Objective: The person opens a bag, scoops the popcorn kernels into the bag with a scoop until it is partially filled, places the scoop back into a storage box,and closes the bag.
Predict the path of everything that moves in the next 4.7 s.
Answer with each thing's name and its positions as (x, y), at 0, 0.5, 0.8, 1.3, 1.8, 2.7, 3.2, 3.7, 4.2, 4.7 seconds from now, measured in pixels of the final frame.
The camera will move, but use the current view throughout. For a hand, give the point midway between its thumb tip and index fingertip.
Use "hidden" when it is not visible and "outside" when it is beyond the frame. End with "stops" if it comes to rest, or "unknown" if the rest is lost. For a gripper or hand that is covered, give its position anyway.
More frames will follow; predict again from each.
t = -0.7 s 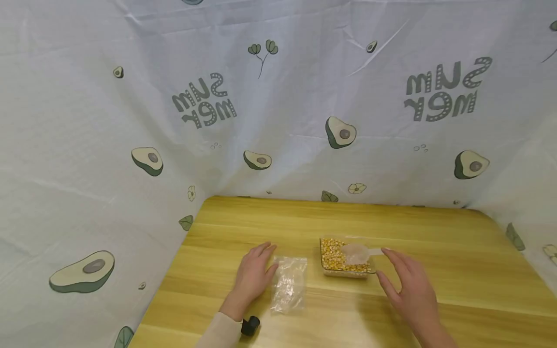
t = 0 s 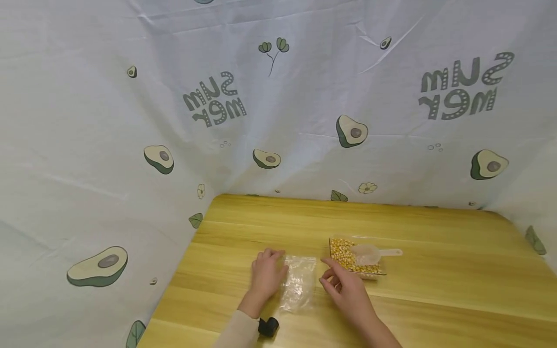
small clear plastic zip bag: (298, 283) (295, 283) (296, 283) (296, 286) (290, 296) (299, 288) (307, 275) (313, 265) (315, 263) (318, 260)
left hand: (297, 261) (298, 262) (298, 264) (298, 269) (298, 271) (309, 264) (313, 260) (321, 259) stops
right hand: (332, 272) (319, 271) (319, 266) (319, 270) (317, 275) (316, 277) (324, 267) (325, 259) stops

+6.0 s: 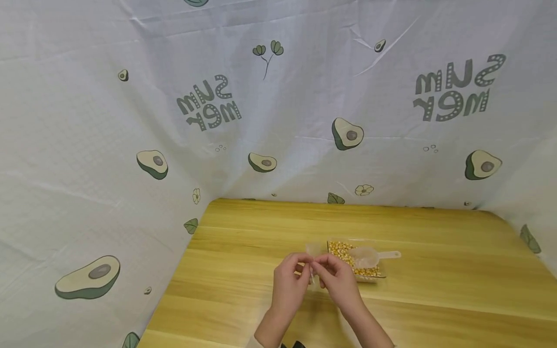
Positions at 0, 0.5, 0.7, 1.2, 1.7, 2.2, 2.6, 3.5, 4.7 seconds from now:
left hand: (324, 265) (318, 261) (319, 264) (320, 263) (312, 267) (305, 270) (312, 268) (322, 270) (319, 266)
right hand: (322, 267) (320, 267) (320, 268) (318, 265) (328, 262) (331, 262) (329, 263) (327, 267) (334, 265)

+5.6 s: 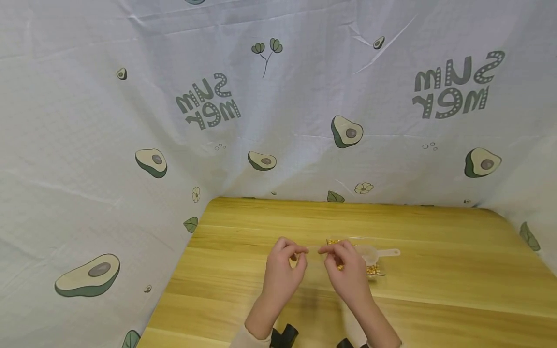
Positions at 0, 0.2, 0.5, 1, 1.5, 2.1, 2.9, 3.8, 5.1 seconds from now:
small clear plastic zip bag: (313, 263) (313, 263) (312, 265) (310, 265) (310, 265) (308, 263) (303, 254) stops
translucent plastic scoop: (369, 254) (369, 254) (369, 254) (369, 254) (369, 254) (369, 254) (369, 254) (369, 254) (370, 269)
left hand: (317, 257) (316, 259) (315, 260) (313, 259) (311, 258) (309, 255) stops
right hand: (335, 257) (331, 258) (321, 272) (323, 276) (325, 268) (359, 250) (419, 260) (395, 264) (408, 265)

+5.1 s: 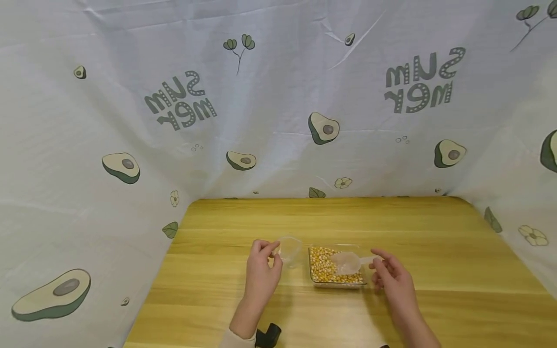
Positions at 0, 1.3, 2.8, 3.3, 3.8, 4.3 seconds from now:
translucent plastic scoop: (350, 262) (349, 264) (348, 260) (348, 258) (344, 252) (326, 246)
right hand: (385, 256) (377, 267) (383, 264) (382, 263) (379, 254) (362, 247)

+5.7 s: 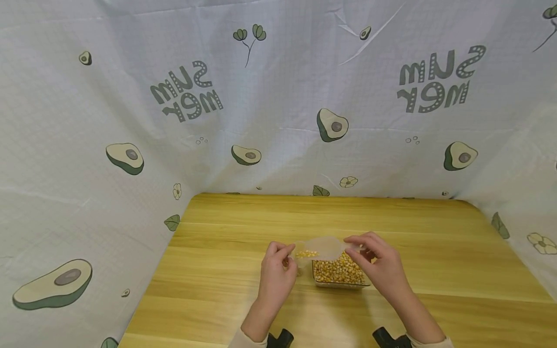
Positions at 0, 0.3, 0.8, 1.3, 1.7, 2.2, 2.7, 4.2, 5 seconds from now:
translucent plastic scoop: (324, 248) (327, 248) (330, 246) (340, 247) (355, 255) (355, 260) (358, 264) (348, 263) (349, 262)
right hand: (357, 248) (359, 248) (365, 249) (381, 251) (393, 260) (393, 267) (396, 267) (378, 269) (384, 269)

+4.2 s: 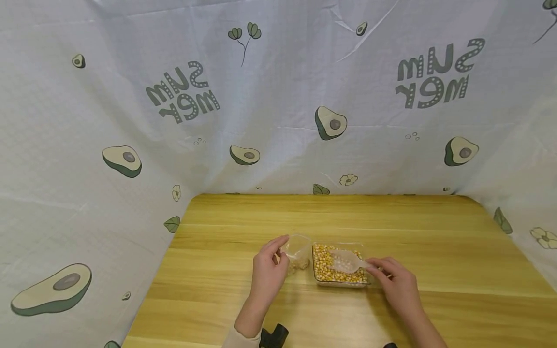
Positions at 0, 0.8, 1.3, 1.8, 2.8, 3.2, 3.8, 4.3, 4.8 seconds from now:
translucent plastic scoop: (349, 262) (350, 261) (352, 259) (352, 254) (335, 245) (327, 242) (323, 243) stops
right hand: (379, 268) (385, 267) (388, 265) (389, 260) (377, 250) (369, 245) (362, 240) (362, 241) (365, 245)

